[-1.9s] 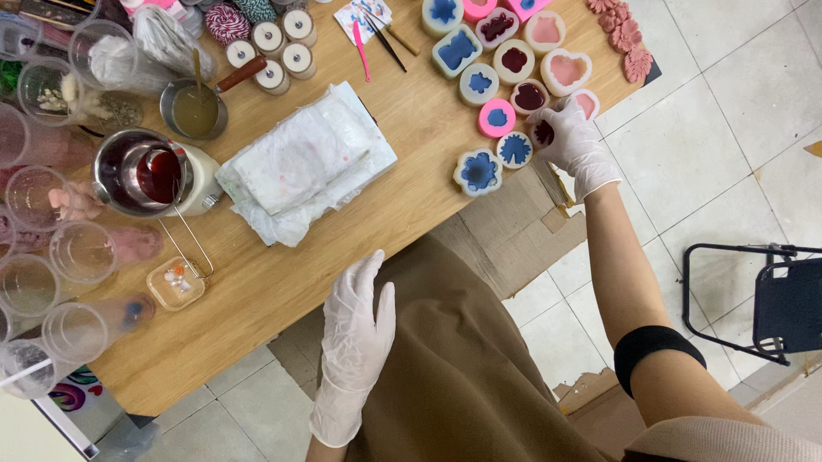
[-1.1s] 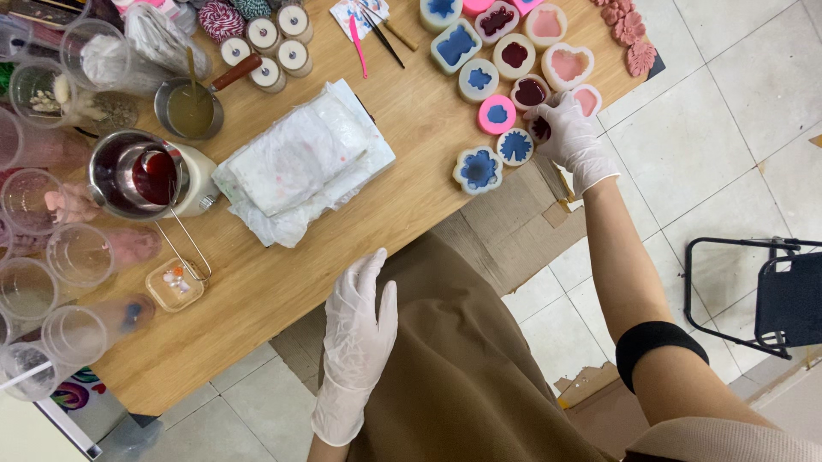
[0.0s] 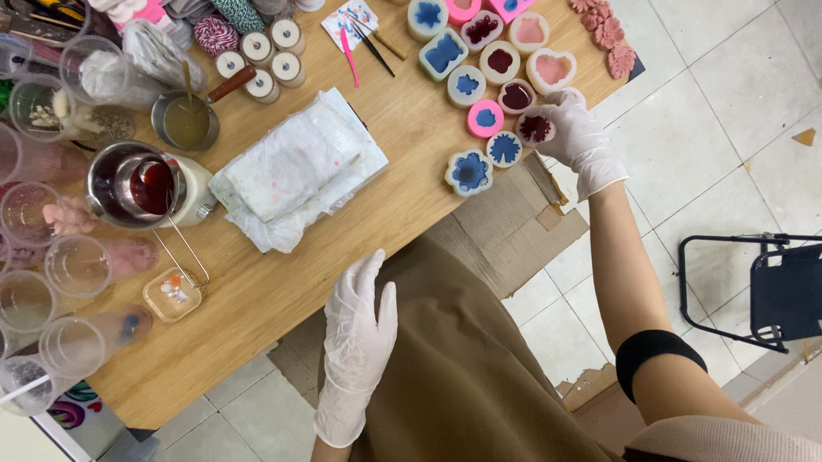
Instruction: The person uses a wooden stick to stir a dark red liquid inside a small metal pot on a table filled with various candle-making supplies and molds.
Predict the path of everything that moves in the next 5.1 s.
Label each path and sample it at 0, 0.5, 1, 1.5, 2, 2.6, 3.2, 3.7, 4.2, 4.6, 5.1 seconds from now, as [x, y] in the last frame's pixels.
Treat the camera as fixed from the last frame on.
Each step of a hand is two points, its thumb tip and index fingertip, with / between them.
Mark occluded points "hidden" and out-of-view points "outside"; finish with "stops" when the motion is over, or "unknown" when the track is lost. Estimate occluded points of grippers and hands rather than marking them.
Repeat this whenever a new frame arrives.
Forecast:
black tweezers: [375, 51] [375, 51] [375, 51] [376, 62] [377, 71] [386, 119] [263, 187] [248, 207] [231, 190] [190, 173] [184, 182]
metal spoon: [159, 162] [159, 162] [159, 162] [159, 162] [159, 162] [167, 209] [197, 173] [202, 165] [202, 171] [203, 177] [201, 183]
left hand: [392, 288]/[375, 252] [390, 338]/[380, 295] outside [92, 434]/[89, 427] [226, 331]/[221, 342] [125, 217]/[123, 221] [130, 190]/[99, 175] [121, 184]/[103, 169] [114, 189]/[120, 188] [104, 193]/[109, 193] [91, 193]/[99, 193]
right hand: [534, 145]/[526, 115] [691, 84]/[686, 71] [315, 206]/[302, 190] [232, 137]/[232, 118] [377, 91]/[390, 81] [380, 129]/[383, 119] [270, 206]/[276, 200] [254, 225]/[262, 215] [229, 202]/[237, 193] [190, 182]/[181, 170] [187, 189]/[176, 178]

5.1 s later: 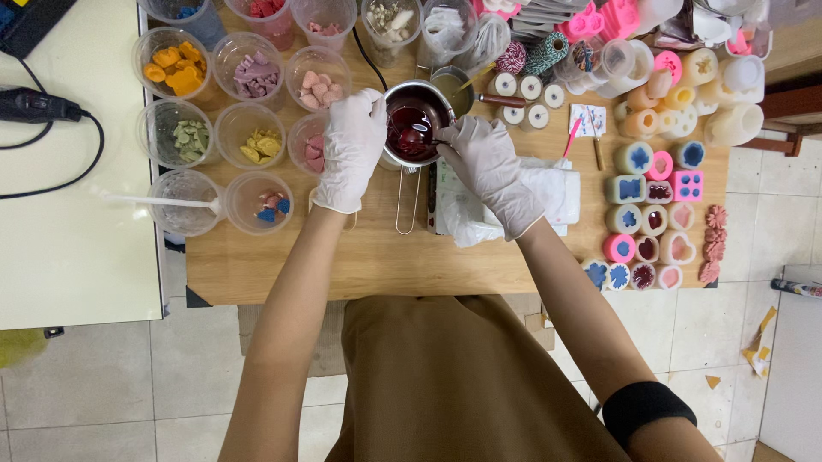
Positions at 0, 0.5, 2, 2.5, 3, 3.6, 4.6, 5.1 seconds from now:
black tweezers: [434, 140] [429, 141] [456, 106] [452, 114] [466, 134] [625, 160] [600, 143] [591, 148]
metal spoon: [390, 127] [392, 130] [383, 133] [388, 132] [400, 125] [414, 128] [427, 129] [433, 125]
left hand: [383, 98]/[381, 100] [384, 96]/[381, 98] [382, 110]/[379, 107] [383, 109]/[379, 110] [384, 106]/[382, 108] [382, 118]/[375, 116] [390, 126]/[379, 124] [395, 125]/[385, 125]
right hand: [441, 151]/[441, 137] [438, 159]/[432, 142] [449, 103]/[461, 105] [449, 120]/[465, 122] [463, 133]/[472, 132] [633, 166]/[634, 168] [600, 148]/[605, 148] [598, 154]/[597, 161]

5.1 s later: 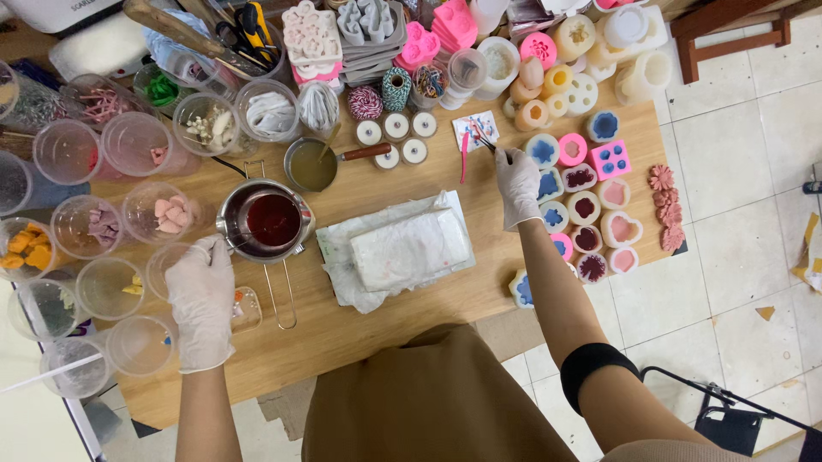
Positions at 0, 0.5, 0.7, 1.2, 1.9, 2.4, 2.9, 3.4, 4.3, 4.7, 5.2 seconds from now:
black tweezers: [491, 145] [487, 140] [488, 135] [405, 176] [287, 224] [272, 221] [266, 228] [265, 223] [259, 191] [259, 191] [304, 179]
metal spoon: [242, 239] [241, 241] [238, 240] [229, 231] [223, 236] [220, 240] [222, 239] [225, 241] [227, 246] [228, 243] [233, 241]
left hand: [221, 240]/[221, 238] [222, 242]/[223, 239] [222, 242]/[224, 240] [206, 232]/[208, 233] [198, 227]/[197, 233] [191, 226]/[193, 234] [197, 226]/[200, 231] [197, 227]/[200, 232] [198, 230]/[202, 232] [201, 226]/[205, 231] [205, 236]/[209, 240]
right hand: [499, 150]/[504, 155] [492, 150]/[499, 154] [497, 143]/[501, 156] [415, 186]/[417, 179] [293, 231]/[289, 216] [281, 228]/[273, 213] [278, 233]/[270, 220] [276, 228]/[273, 216] [271, 192]/[272, 185] [274, 192]/[279, 189] [320, 185]/[323, 175]

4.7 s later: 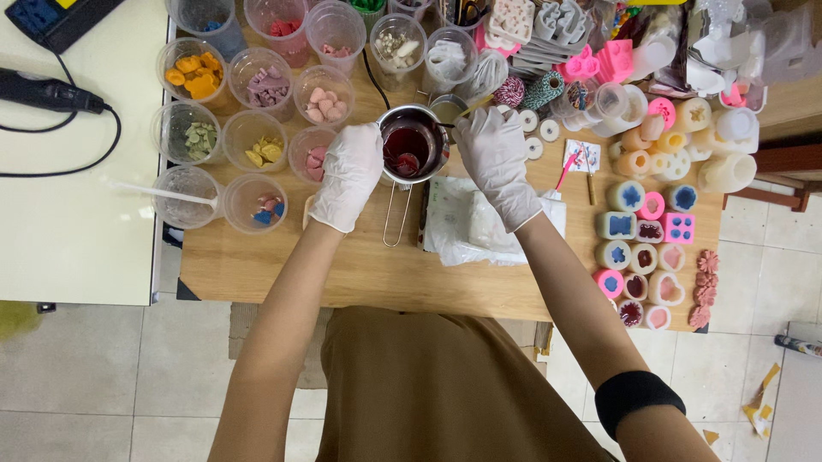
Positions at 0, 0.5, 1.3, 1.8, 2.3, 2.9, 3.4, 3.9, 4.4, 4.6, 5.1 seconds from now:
black tweezers: [448, 124] [500, 130] [621, 163] [598, 179] [608, 165] [433, 157] [418, 155] [416, 157] [441, 126] [440, 126] [439, 133]
metal spoon: [390, 158] [397, 157] [406, 159] [407, 157] [401, 154] [389, 146] [387, 153] stops
left hand: [380, 133]/[375, 139] [381, 142]/[378, 148] [392, 148]/[386, 153] [394, 146]/[387, 148] [387, 144]/[381, 151] [375, 133]/[371, 133] [378, 133]/[372, 139] stops
right hand: [459, 131]/[467, 130] [509, 141]/[518, 133] [625, 165]/[628, 169] [602, 182]/[612, 191] [610, 173]/[616, 168] [436, 168]/[435, 153] [424, 167]/[422, 152] [419, 162]/[425, 153] [438, 126]/[447, 127] [437, 125]/[447, 130] [436, 134]/[454, 140]

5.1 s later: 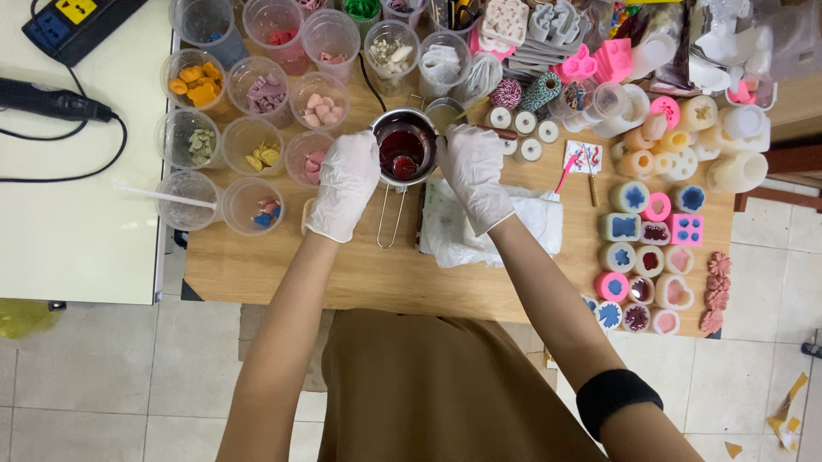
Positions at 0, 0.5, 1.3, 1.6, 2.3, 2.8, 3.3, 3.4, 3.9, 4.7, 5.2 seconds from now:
black tweezers: [441, 137] [504, 151] [602, 172] [598, 174] [610, 182] [499, 166] [420, 156] [421, 155] [437, 144] [442, 141] [445, 141]
metal spoon: [387, 159] [394, 160] [405, 157] [405, 156] [400, 161] [388, 154] [382, 148] [381, 148] [376, 140] [385, 139] [386, 140]
left hand: [376, 141]/[371, 148] [379, 147]/[373, 155] [394, 147]/[388, 152] [396, 148]/[389, 153] [387, 155]/[378, 156] [374, 146]/[369, 156] [369, 138]/[363, 146] [369, 140]/[362, 148] [364, 136]/[362, 141] [376, 124]/[374, 131] [374, 121]/[369, 129]
right hand: [438, 139]/[456, 144] [510, 154]/[515, 153] [607, 174]/[611, 180] [601, 177]/[606, 182] [610, 184]/[616, 187] [511, 172]/[513, 163] [425, 166]/[429, 152] [425, 165]/[430, 152] [434, 151]/[441, 145] [450, 148]/[456, 141] [449, 146]/[455, 140]

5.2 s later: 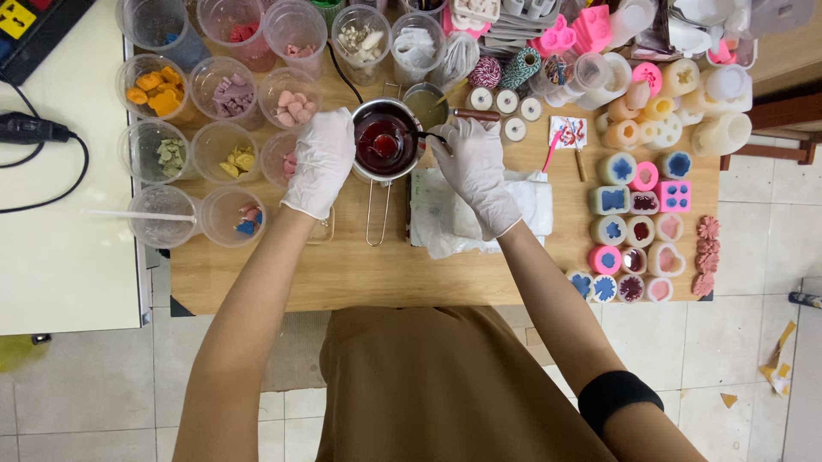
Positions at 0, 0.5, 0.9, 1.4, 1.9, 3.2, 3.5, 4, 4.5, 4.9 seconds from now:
black tweezers: [426, 135] [427, 136] [423, 138] [419, 155] [420, 150] [572, 140] [577, 139] [581, 143] [489, 139] [407, 139]
right hand: [430, 140]/[437, 133] [431, 142]/[438, 135] [428, 142]/[436, 135] [427, 156]/[436, 149] [426, 153]/[434, 146] [574, 144]/[578, 142] [578, 146]/[583, 142] [581, 148]/[585, 145] [498, 154]/[497, 144] [411, 151]/[413, 136]

